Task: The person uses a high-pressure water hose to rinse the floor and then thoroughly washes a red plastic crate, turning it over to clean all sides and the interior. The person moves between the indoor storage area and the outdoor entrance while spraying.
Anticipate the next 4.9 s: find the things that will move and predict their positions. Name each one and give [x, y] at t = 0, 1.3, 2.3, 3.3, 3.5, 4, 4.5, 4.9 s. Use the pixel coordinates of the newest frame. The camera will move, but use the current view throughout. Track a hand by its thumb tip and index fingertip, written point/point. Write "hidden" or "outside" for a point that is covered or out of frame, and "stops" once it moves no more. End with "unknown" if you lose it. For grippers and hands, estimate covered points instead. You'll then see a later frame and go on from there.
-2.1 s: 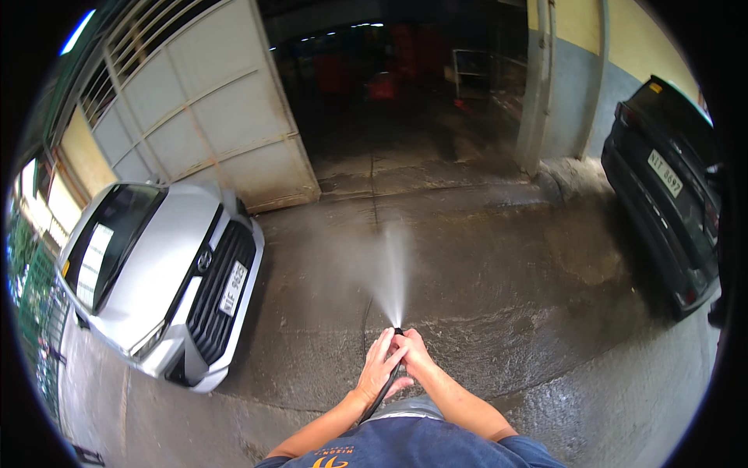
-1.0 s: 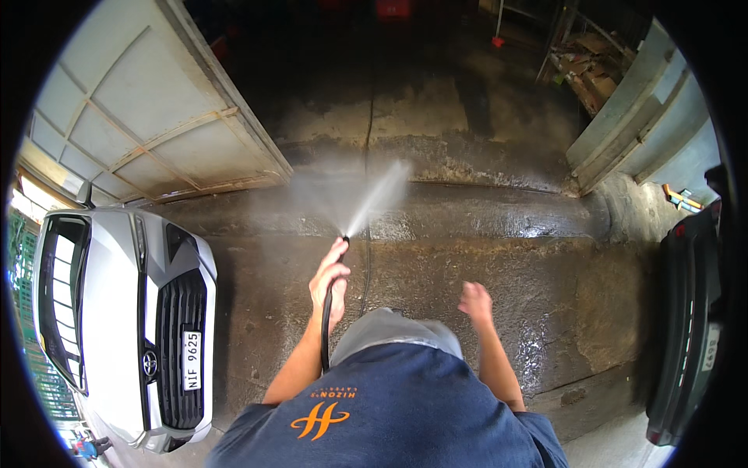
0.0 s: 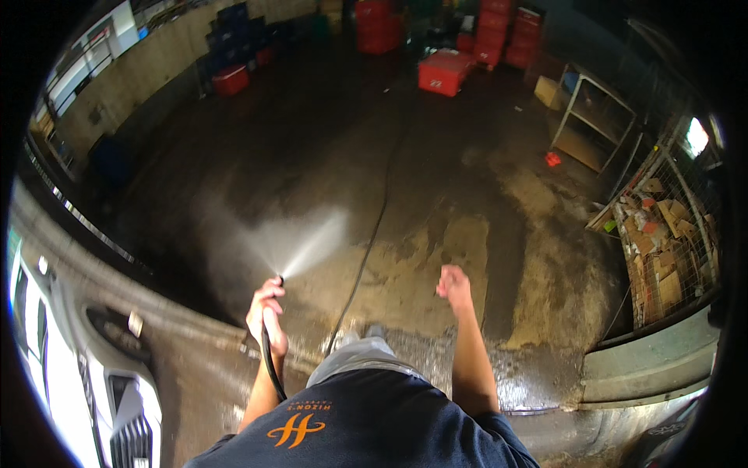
black water hose with spray nozzle: [276, 287] [380, 75] [371, 33] [389, 22] [394, 22] [406, 20] [402, 13] [406, 8]
left hand: [269, 307]/[280, 311] [385, 73]/[382, 82] [372, 32]/[372, 39] [383, 19]/[388, 24] [388, 19]/[391, 24] [401, 18]/[403, 22] [400, 11]/[402, 15] [405, 7]/[406, 10]
right hand: [446, 274]/[442, 272] [450, 182]/[454, 186] [428, 89]/[428, 91] [412, 50]/[413, 53] [421, 50]/[422, 53] [426, 43]/[426, 45] [429, 54]/[430, 55] [446, 59]/[445, 61]

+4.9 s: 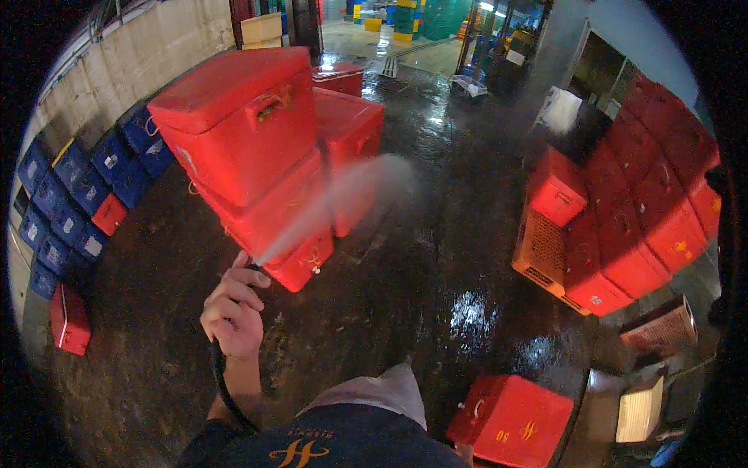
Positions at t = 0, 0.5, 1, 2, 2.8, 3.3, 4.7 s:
black water hose with spray nozzle: [248, 270] [357, 112] [372, 76] [364, 85] [394, 65] [415, 123] hidden
red plastic cooler crate with rope handles: [349, 138] [349, 138] [349, 138] [349, 138] [349, 138] [323, 125] [314, 109]
left hand: [209, 325]/[246, 318] [369, 130]/[363, 150] [373, 76]/[372, 96] [377, 77]/[383, 88] [408, 56]/[408, 66] [426, 118]/[415, 125] [284, 92]/[280, 99]
right hand: [461, 435]/[453, 438] [478, 265]/[475, 268] [489, 255]/[486, 261] [397, 125]/[397, 129] [333, 120]/[322, 120] [314, 115]/[302, 109] [305, 101]/[305, 103]

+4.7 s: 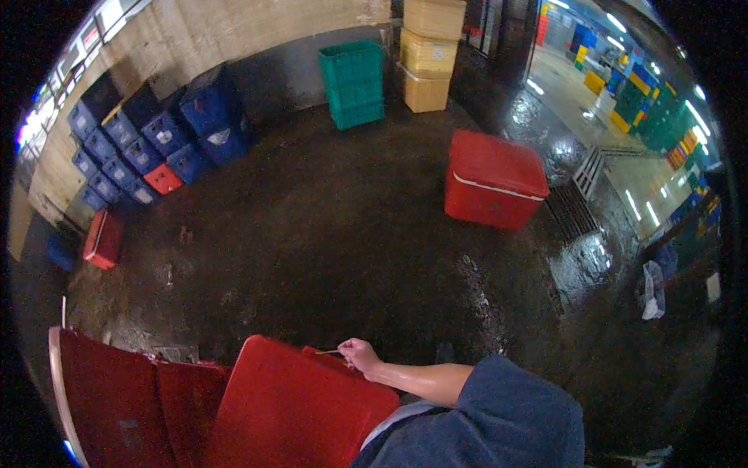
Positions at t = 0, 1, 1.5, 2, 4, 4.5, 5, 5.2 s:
black water hose with spray nozzle: hidden hidden [428, 128] [463, 113] [490, 96] [481, 91] [526, 125] [499, 125]
red plastic cooler crate with rope handles: [302, 409] [449, 174] [510, 158] [529, 140] [510, 140] [512, 139] [512, 141] [508, 147]
left hand: [228, 389]/[227, 384] [358, 171]/[352, 174] [430, 119]/[425, 122] [469, 111]/[461, 111] [487, 82]/[489, 100] [478, 77]/[482, 96] [519, 112]/[521, 128] [492, 114]/[496, 129]
right hand: [339, 347]/[338, 348] [515, 167]/[514, 168] [556, 165]/[567, 167] [565, 147]/[573, 151] [550, 153]/[554, 146] [552, 152]/[556, 145] [557, 155]/[565, 148] [561, 163]/[567, 170]

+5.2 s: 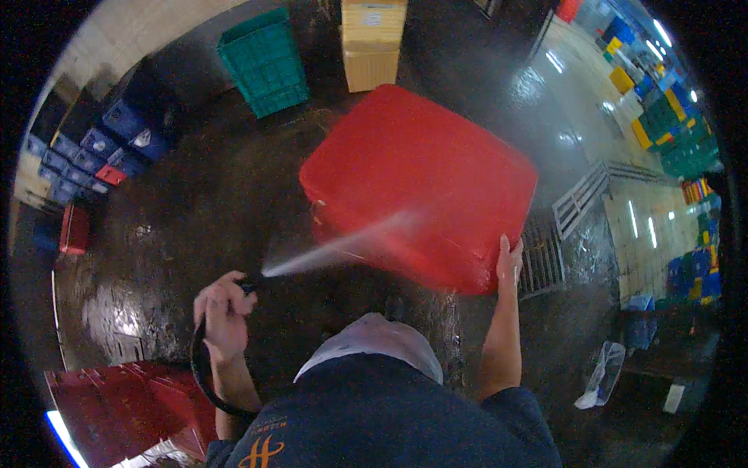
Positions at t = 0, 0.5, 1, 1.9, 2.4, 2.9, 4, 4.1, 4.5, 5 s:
black water hose with spray nozzle: [248, 284] [173, 330] [178, 311] [186, 328] [189, 354] [178, 325] [201, 348] [190, 343] [193, 367] [184, 334]
red plastic cooler crate with rope handles: [418, 191] [432, 192] [415, 198] [421, 180] [429, 178] [414, 185] [392, 178] [389, 184] [400, 182] [406, 191]
left hand: [213, 287]/[234, 300] [137, 336]/[157, 343] [157, 318]/[171, 322] [158, 333]/[174, 345] [155, 355]/[178, 369] [159, 322]/[171, 335] [191, 353]/[208, 364] [173, 353]/[187, 350] [172, 382]/[183, 375] [158, 348]/[182, 354]
right hand: [504, 234]/[518, 237] [518, 238]/[526, 252] [444, 261]/[471, 238] [415, 213]/[431, 183] [483, 220]/[497, 234] [448, 234]/[464, 253] [420, 256]/[449, 241] [405, 263]/[427, 235] [424, 264]/[432, 211] [392, 267]/[420, 222]

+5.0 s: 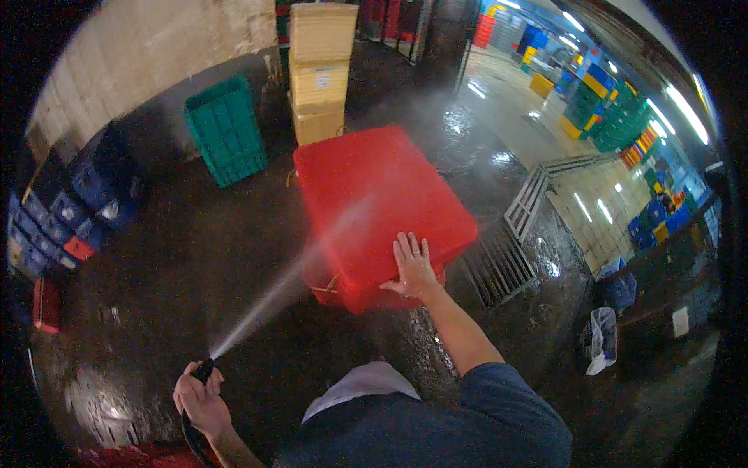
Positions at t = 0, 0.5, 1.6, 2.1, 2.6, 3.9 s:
black water hose with spray nozzle: [203, 371] [225, 374] [208, 434] [197, 429] [215, 405] [241, 436]
red plastic cooler crate with rope handles: [382, 216] [377, 217] [382, 229] [383, 228] [382, 229] [371, 241]
left hand: [175, 387]/[202, 395] [198, 387]/[215, 398] [180, 442]/[202, 455] [174, 436]/[198, 447] [190, 420]/[211, 426] [226, 449]/[237, 444]
right hand: [383, 286]/[399, 240] [414, 247]/[415, 224] [446, 263]/[459, 274] [449, 260]/[456, 270] [446, 267]/[457, 275] [402, 280]/[401, 287]

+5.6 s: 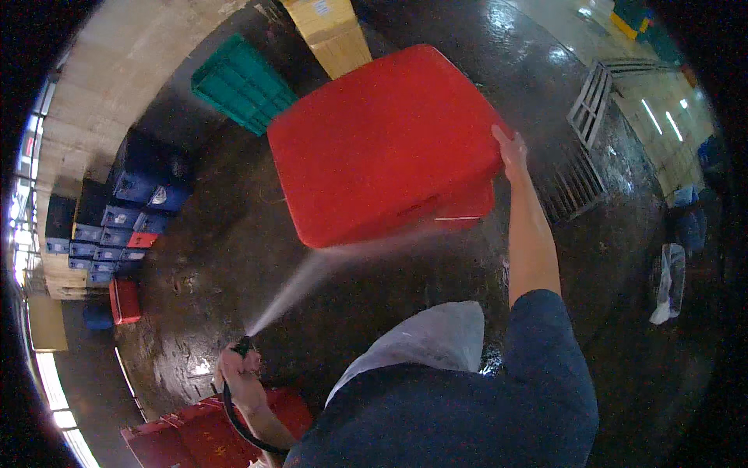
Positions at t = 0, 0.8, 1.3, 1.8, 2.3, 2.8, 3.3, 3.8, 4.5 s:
black water hose with spray nozzle: [242, 347] [239, 372] [234, 373] [258, 393] [253, 373] [275, 365] [231, 380] [253, 392] [238, 373]
red plastic cooler crate with rope handles: [389, 147] [405, 152] [407, 160] [399, 161] [402, 141] [400, 139] [407, 143] [396, 167] [393, 154]
left hand: [221, 354]/[239, 367] [221, 377]/[237, 380] [222, 377]/[236, 388] [249, 402]/[253, 395] [236, 384]/[243, 380] [248, 374]/[266, 374] [214, 398]/[230, 394] [235, 403]/[256, 406] [217, 386]/[242, 384]
right hand: [494, 128]/[509, 133] [504, 186]/[524, 194] [490, 205]/[516, 205] [434, 216]/[434, 167] [402, 196]/[412, 151] [460, 153]/[466, 128] [454, 167]/[472, 146] [406, 232]/[414, 195] [412, 214]/[413, 169]

